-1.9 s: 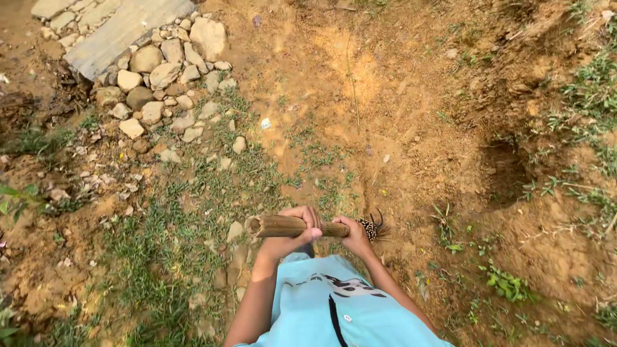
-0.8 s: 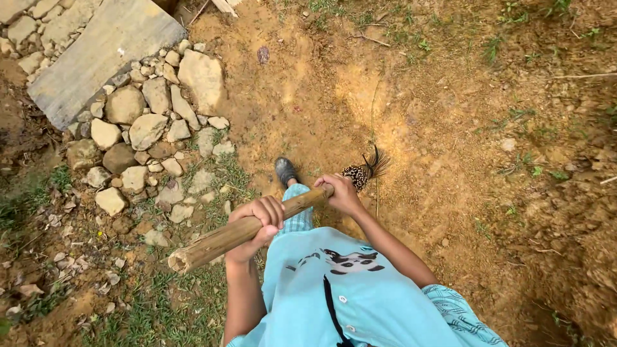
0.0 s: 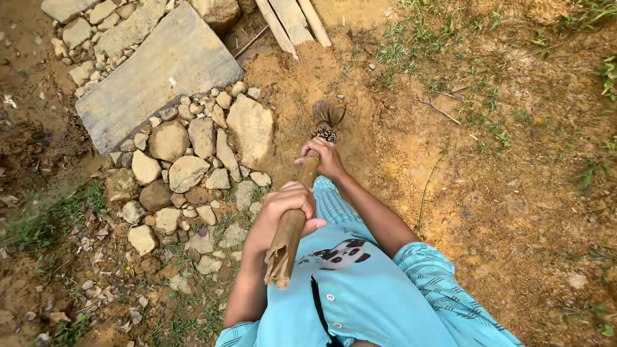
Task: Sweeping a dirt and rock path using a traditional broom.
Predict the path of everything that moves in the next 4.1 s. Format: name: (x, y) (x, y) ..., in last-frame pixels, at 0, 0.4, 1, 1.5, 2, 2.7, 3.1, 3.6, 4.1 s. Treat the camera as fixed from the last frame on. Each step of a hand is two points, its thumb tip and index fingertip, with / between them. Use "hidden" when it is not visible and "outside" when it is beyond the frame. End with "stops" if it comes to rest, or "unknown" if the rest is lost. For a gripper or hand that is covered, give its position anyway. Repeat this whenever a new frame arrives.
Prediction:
bamboo-handled stick broom: (308, 173) (299, 92) (286, 5) (322, 67) (338, 30) (389, 128) (403, 103) (407, 133) (483, 25)
crumpled purple wrapper: hidden hidden hidden (375, 103) (392, 277) stops
left hand: (328, 225)/(307, 217) (305, 100)/(292, 93) outside (306, 29)/(300, 20) outside (411, 74)/(400, 69) (397, 130)/(402, 112) (436, 72)/(424, 71) outside
right hand: (295, 166)/(303, 157) (295, 107)/(298, 96) (283, 36)/(297, 40) (320, 106)/(329, 98) (330, 53)/(341, 62) (377, 165)/(386, 164) (384, 93)/(389, 100) (390, 172)/(399, 172) (449, 39)/(454, 52)

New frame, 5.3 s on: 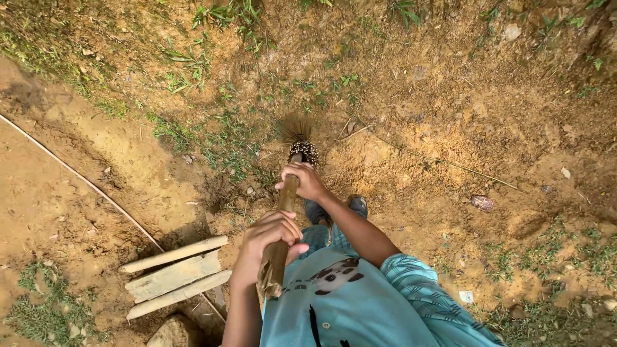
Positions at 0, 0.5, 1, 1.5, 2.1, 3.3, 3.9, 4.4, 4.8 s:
bamboo-handled stick broom: (288, 195) (353, 196) (342, 201) (459, 171) (528, 181) (545, 188) (596, 192) (554, 182) outside
long thin green twig: (429, 160) (487, 152) (520, 157) (597, 130) (477, 119) stops
left hand: (310, 245)/(288, 246) (317, 218)/(310, 216) (345, 278)/(326, 265) (472, 199)/(464, 193) outside outside outside outside outside
right hand: (275, 187)/(287, 178) (375, 192)/(374, 180) (337, 183)/(341, 176) (445, 166)/(451, 157) (464, 172)/(473, 167) (472, 175)/(482, 170) (557, 179)/(570, 183) (493, 173)/(500, 169) (593, 174)/(610, 174)

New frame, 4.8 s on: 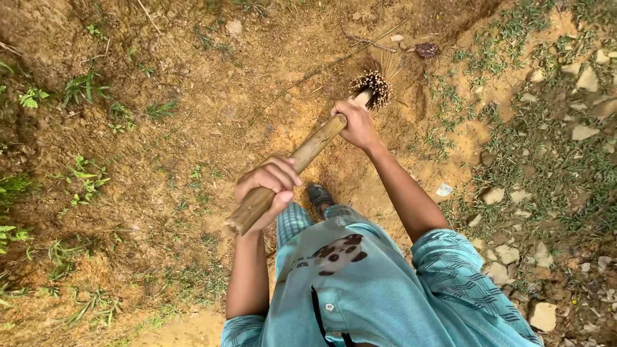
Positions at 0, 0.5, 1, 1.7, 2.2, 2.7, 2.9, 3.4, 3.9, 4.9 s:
bamboo-handled stick broom: (318, 143) (342, 109) (356, 65) (401, 95) (506, 64) (521, 133) (514, 136) (608, 80) (541, 64) outside
left hand: (296, 191)/(283, 190) (318, 13)/(310, 38) (346, 29)/(332, 27) (405, 33)/(392, 37) (580, 49)/(563, 38) (598, 99)/(579, 93) (567, 139)/(558, 124) outside (615, 38)/(606, 28) outside
right hand: (330, 125)/(334, 118) (361, 153)/(373, 143) (365, 89)/(373, 77) (401, 136)/(416, 127) (477, 79)/(491, 75) (485, 156)/(497, 149) (483, 148)/(490, 142) (545, 88)/(555, 97) (500, 83)/(507, 82) outside

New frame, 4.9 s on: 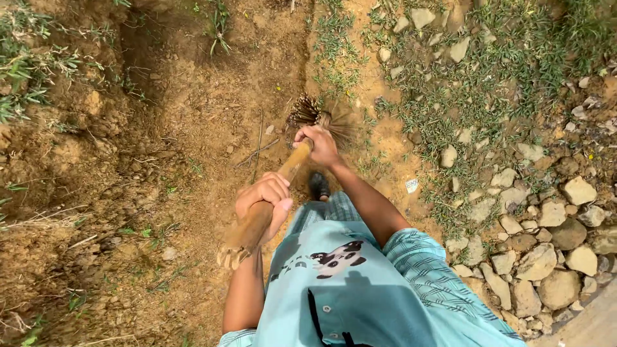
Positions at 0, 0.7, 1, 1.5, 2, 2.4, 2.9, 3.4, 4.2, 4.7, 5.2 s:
bamboo-handled stick broom: (292, 165) (242, 247) (258, 213) (223, 224) (233, 327) (233, 287) (202, 320) (224, 254) (224, 205) (223, 127) (235, 186)
crumpled purple wrapper: (294, 119) (294, 119) (294, 119) (232, 81) (317, 31) stops
left hand: (292, 197)/(278, 206) (246, 251)/(224, 261) (254, 239)/(242, 242) (190, 321)/(181, 318) (237, 337)/(226, 342) outside outside (213, 301)/(202, 303) (224, 217)/(203, 209) (221, 181)/(212, 179) (226, 191)/(219, 186)
right hand: (293, 146)/(299, 139) (259, 246)/(252, 245) (272, 195)/(259, 193) (247, 171)/(233, 170) (248, 318)/(239, 316) (249, 243)/(238, 244) (223, 270)/(219, 259) (244, 219)/(229, 216) (240, 193)/(232, 194) (224, 91)/(226, 81) (249, 186)/(243, 179)

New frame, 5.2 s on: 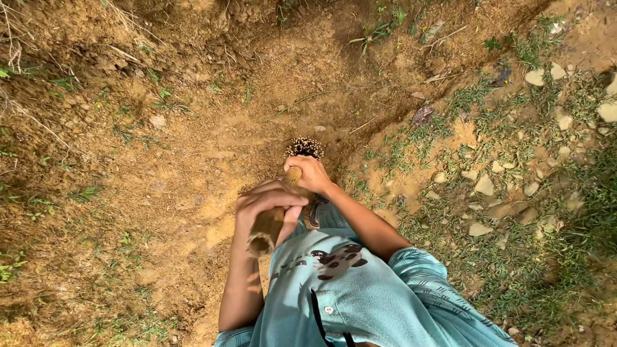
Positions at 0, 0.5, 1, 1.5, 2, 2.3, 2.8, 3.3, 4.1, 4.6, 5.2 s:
bamboo-handled stick broom: (289, 183) (356, 136) (334, 147) (387, 67) (378, 53) (442, 42) outside (488, 38) (518, 20) (546, 13) (537, 13)
left hand: (300, 206)/(302, 200) (340, 170)/(338, 163) (355, 174)/(358, 165) (373, 72)/(373, 63) (420, 35)/(427, 15) (478, 28)/(486, 15) outside (580, 17)/outside outside outside outside
right hand: (286, 177)/(288, 169) (360, 118)/(376, 114) (313, 145)/(325, 140) (389, 64)/(407, 63) (349, 85)/(355, 76) (415, 60)/(424, 54) (503, 4)/(522, 2) (433, 63)/(439, 58) (444, 55)/(454, 53) (492, 34)/(506, 29) (459, 55)/(463, 52)

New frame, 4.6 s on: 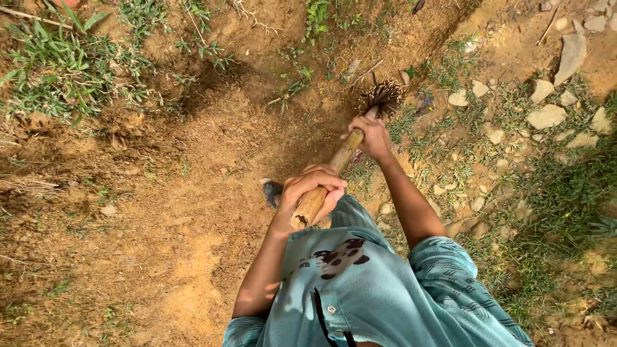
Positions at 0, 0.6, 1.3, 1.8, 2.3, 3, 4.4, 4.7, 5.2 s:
bamboo-handled stick broom: (344, 154) (312, 180) (375, 144) (377, 147) (355, 72) (374, 137) (496, 52) (543, 58) (510, 91)
left hand: (341, 192)/(341, 183) (346, 207)/(346, 201) (379, 187)/(380, 162) (401, 109)/(404, 102) (370, 94)/(374, 78) (373, 128)/(378, 126) (545, 69)/(560, 57) outside (568, 100)/(584, 91)
right hand: (339, 139)/(352, 132) (300, 177)/(304, 172) (382, 124)/(392, 114) (376, 174)/(386, 165) (353, 60)/(364, 60) (373, 140)/(380, 137) (458, 51)/(472, 42) (489, 82)/(505, 69) (478, 89)/(488, 80)

